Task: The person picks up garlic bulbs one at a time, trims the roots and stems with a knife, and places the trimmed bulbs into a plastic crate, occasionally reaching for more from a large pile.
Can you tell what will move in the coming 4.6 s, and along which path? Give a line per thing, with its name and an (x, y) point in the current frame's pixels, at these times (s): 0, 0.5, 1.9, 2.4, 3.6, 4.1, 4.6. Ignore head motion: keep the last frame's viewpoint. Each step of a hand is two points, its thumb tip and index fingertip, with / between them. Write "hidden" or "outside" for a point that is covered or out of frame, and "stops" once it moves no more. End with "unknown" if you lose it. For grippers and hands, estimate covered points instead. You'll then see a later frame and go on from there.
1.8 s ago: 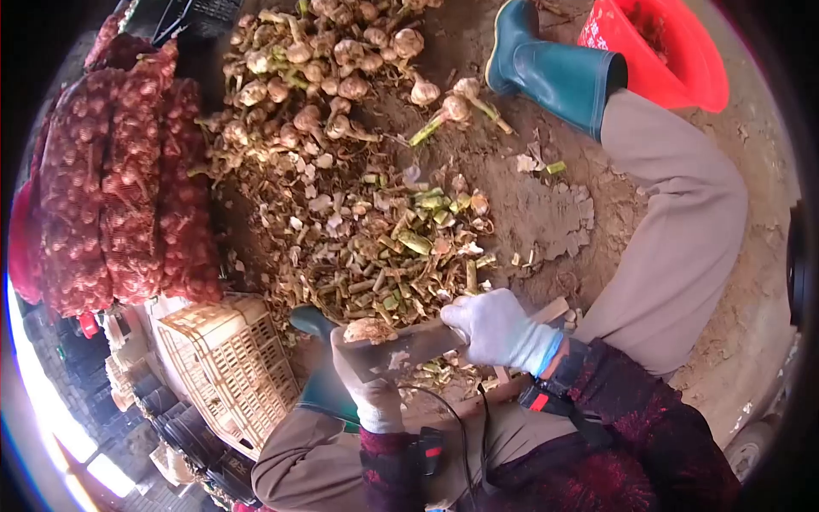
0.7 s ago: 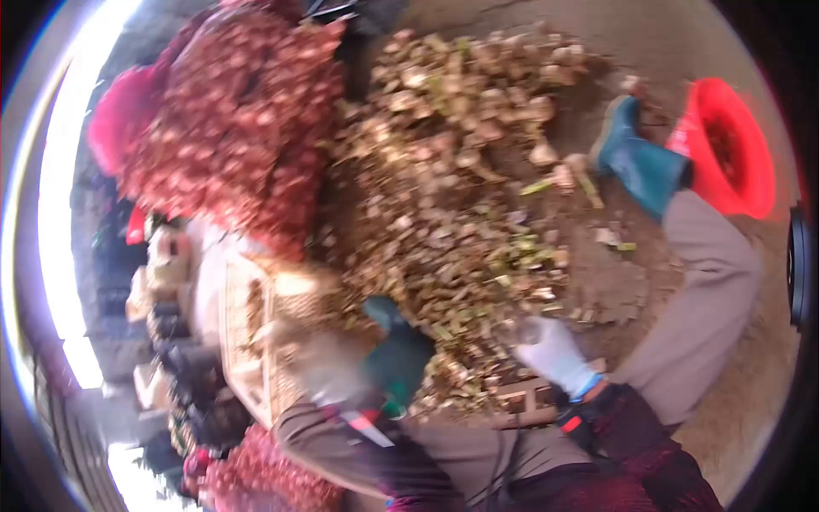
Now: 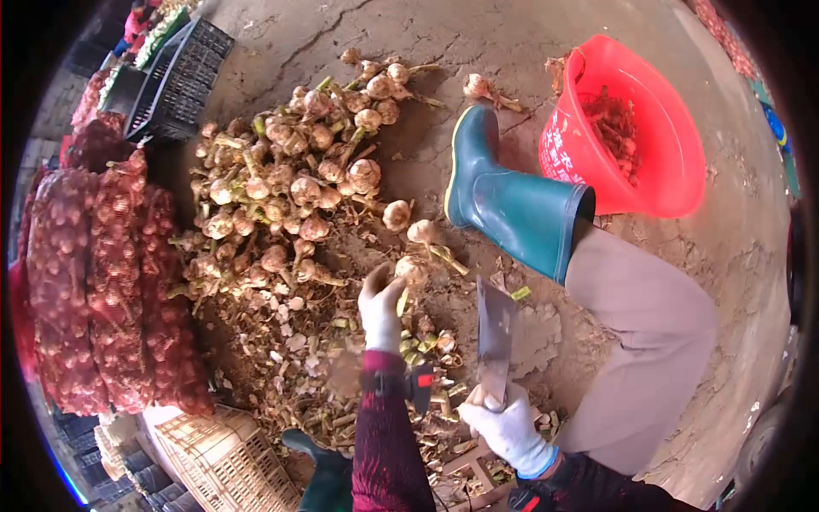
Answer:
cleaver knife: (494, 335) (508, 335) (421, 463) (411, 455) (399, 477) (392, 484) (377, 504)
garlic bulb with green stem: (409, 270) (403, 283) outside outside hidden hidden hidden
garlic bulb with long stem: (422, 233) (422, 233) (422, 233) (422, 233) (357, 466) (351, 487) (346, 499)
left hand: (401, 280)/(391, 266) (423, 286)/(388, 283) (350, 508)/(311, 485) (261, 510)/(254, 502) (387, 488)/(342, 451) (351, 491)/(340, 476) (367, 507)/(334, 486)
right hand: (461, 409)/(474, 407) (471, 412)/(484, 413) (430, 471)/(432, 463) (421, 464)/(423, 451) (460, 473)/(460, 462) (441, 473)/(435, 467) (428, 490)/(427, 486)

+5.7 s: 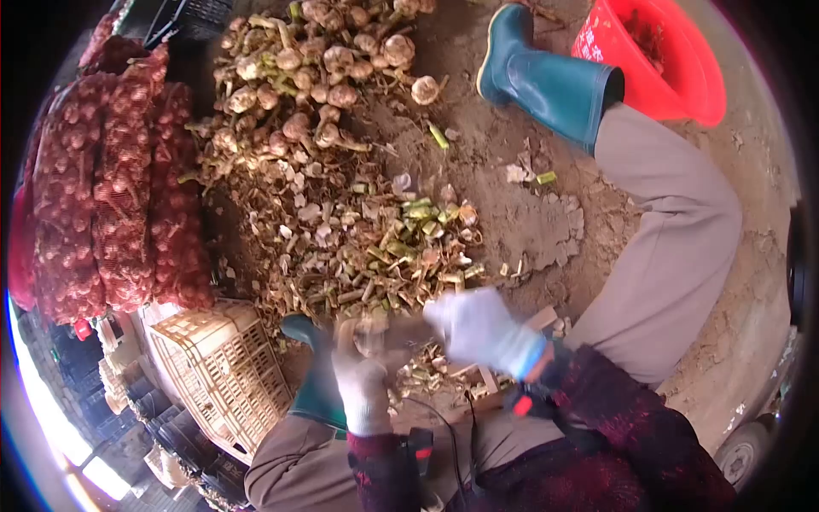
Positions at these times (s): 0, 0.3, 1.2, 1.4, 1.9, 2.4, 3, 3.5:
cleaver knife: (403, 333) (444, 305) (437, 300) (482, 209) (467, 216) (387, 399) (375, 338) (376, 378)
garlic bulb with long stem: (367, 335) (343, 330) hidden hidden hidden hidden hidden hidden
round garlic bulb: (425, 90) (425, 90) (425, 90) (425, 90) (383, 203) (336, 377) (328, 381) (349, 359)
left hand: (376, 339)/(366, 317) (380, 336)/(340, 304) (195, 289)/(194, 271) (416, 104)/(394, 72) (409, 222)/(374, 184) (355, 382)/(323, 357) (360, 394)/(310, 361) (356, 363)/(339, 347)
right hand: (445, 325)/(444, 316) (448, 318)/(452, 312) (443, 325)/(449, 321) (471, 275)/(484, 273) (482, 284)/(494, 280) (452, 384)/(448, 375) (433, 350)/(432, 338) (441, 367)/(432, 354)

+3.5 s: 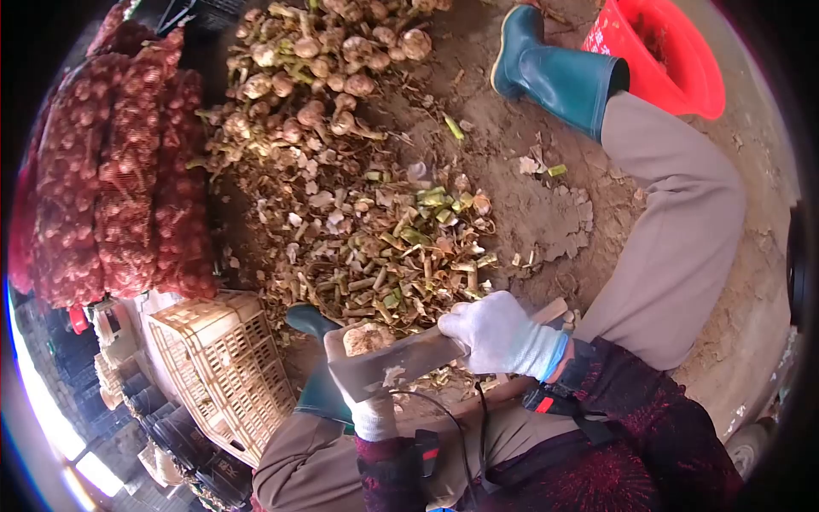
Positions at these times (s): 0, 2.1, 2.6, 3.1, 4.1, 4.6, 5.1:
cleaver knife: (394, 362) (448, 293) (443, 241) (441, 254) (416, 280) (437, 299) (419, 260)
pinkish garlic bulb: (311, 114) (311, 114) (314, 107) (360, 237) (347, 357) (371, 318) hidden
left hand: (376, 342)/(356, 329) (233, 377)/(224, 352) (323, 103)/(297, 108) (384, 248)/(342, 216) (391, 377)/(330, 325) (390, 337)/(363, 302) (260, 221)/(251, 212)
right hand: (461, 350)/(453, 336) (453, 314)/(458, 304) (448, 252)/(456, 247) (450, 282)/(464, 275) (458, 304)/(455, 296) (444, 318)/(447, 310) (443, 303)/(452, 304)

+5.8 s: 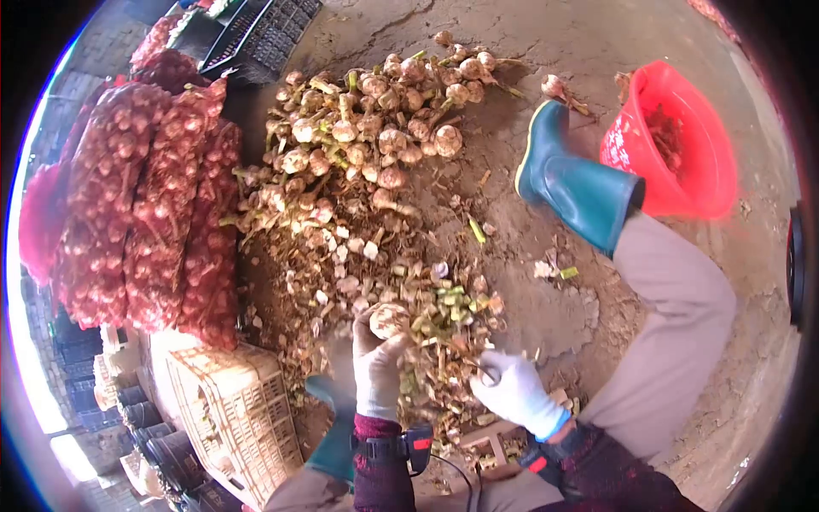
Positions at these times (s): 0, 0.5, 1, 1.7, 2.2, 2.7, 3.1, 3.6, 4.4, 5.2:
cleaver knife: (468, 361) (420, 450) (441, 392) (446, 398) (454, 335) (461, 290) (443, 287) hidden hidden hidden
garlic bulb: (389, 321) (382, 435) (382, 458) (361, 419) hidden hidden hidden hidden hidden hidden
pile of garlic bulbs: (365, 128) (365, 128) (365, 128) (365, 128) (365, 128) (365, 128) (365, 128) (354, 128) (376, 138) (400, 163)
left hand: (401, 337)/(377, 303) (389, 444)/(372, 421) (412, 468)/(367, 435) (362, 420)/(358, 415) (265, 231)/(248, 226) (312, 179)/(305, 172) (266, 182)/(253, 184) (270, 207)/(262, 198) (350, 183)/(349, 161) (310, 165)/(305, 140)
right hand: (473, 384)/(485, 378) (467, 445)/(471, 433) (476, 403)/(479, 392) (458, 410)/(460, 400) (456, 372)/(464, 371) (450, 335)/(462, 333) (462, 318)/(471, 314) (368, 113)/(372, 101) (347, 137)/(351, 128) (392, 101)/(385, 80)

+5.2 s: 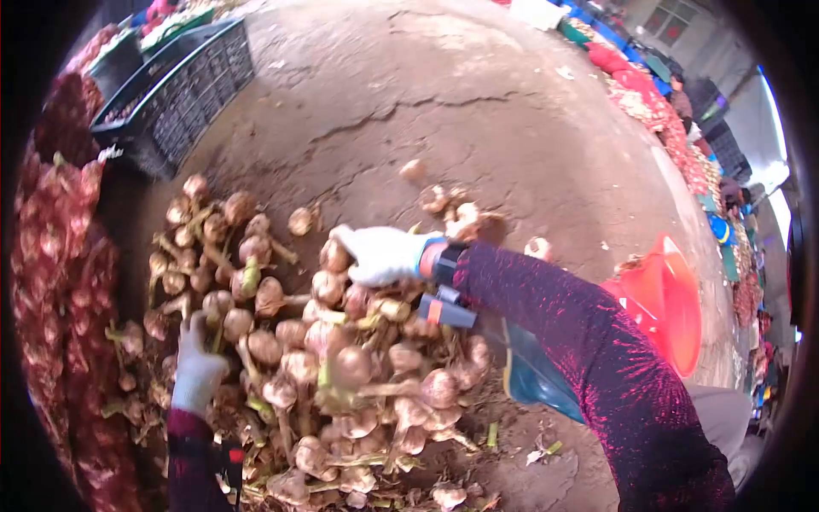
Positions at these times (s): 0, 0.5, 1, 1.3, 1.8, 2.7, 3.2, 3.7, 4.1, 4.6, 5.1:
pile of garlic bulbs: (339, 346) (369, 375) (340, 385) (321, 385) (327, 396) (318, 376) stops
left hand: (222, 362)/(212, 317) (262, 454)/(237, 397) (270, 440)/(242, 378) (261, 432)/(242, 382) (237, 478)/(224, 465) unknown
right hand: (354, 277)/(340, 234) (422, 216)/(411, 185) (275, 242)/(275, 207) (232, 250)/(227, 217) (357, 455)/(343, 424) outside outside outside outside outside outside

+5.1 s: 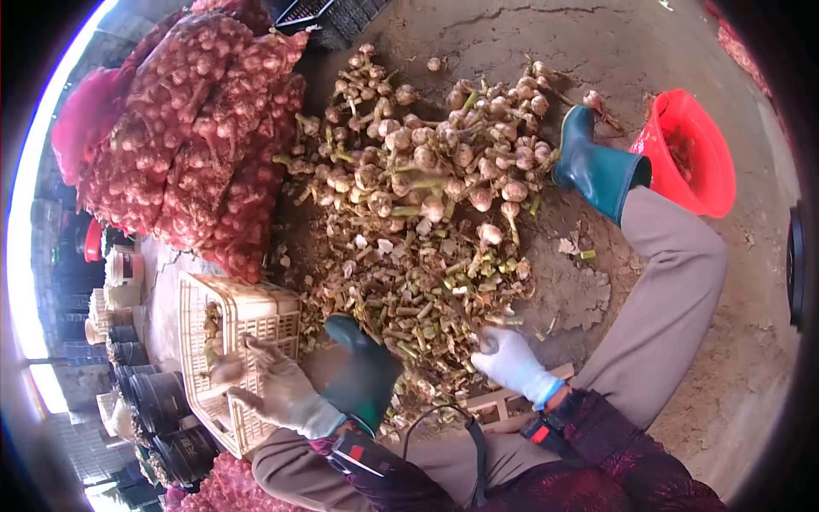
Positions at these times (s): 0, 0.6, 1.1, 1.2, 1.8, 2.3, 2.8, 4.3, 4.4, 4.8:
cleaver knife: (476, 339) (488, 288) (493, 303) (467, 305) (436, 380) (433, 372) (449, 321) (474, 336) (483, 321) (487, 286)
garlic bulb: hidden (384, 212) (441, 278) (448, 299) (415, 351) (408, 346) (375, 362) hidden hidden hidden
garlic bulb: hidden hidden hidden hidden hidden hidden hidden hidden (375, 230) (410, 243)
left hand: (236, 375)/(232, 344) (380, 209)/(369, 203) (435, 298)/(424, 265) (442, 321)/(428, 288) (431, 358)/(401, 331) (427, 362)/(399, 338) (396, 376)/(365, 338) (327, 253)/(324, 241) (377, 225)/(372, 223) (412, 261)/(406, 242)
right hand: (475, 356)/(478, 342) (484, 325)/(491, 327) (498, 340)/(503, 337) (498, 352)/(502, 343) (496, 382)/(493, 369) (480, 369)/(476, 358) (488, 343)/(486, 336) (476, 349)/(481, 340) (483, 341)/(487, 333) (488, 325)/(493, 317)

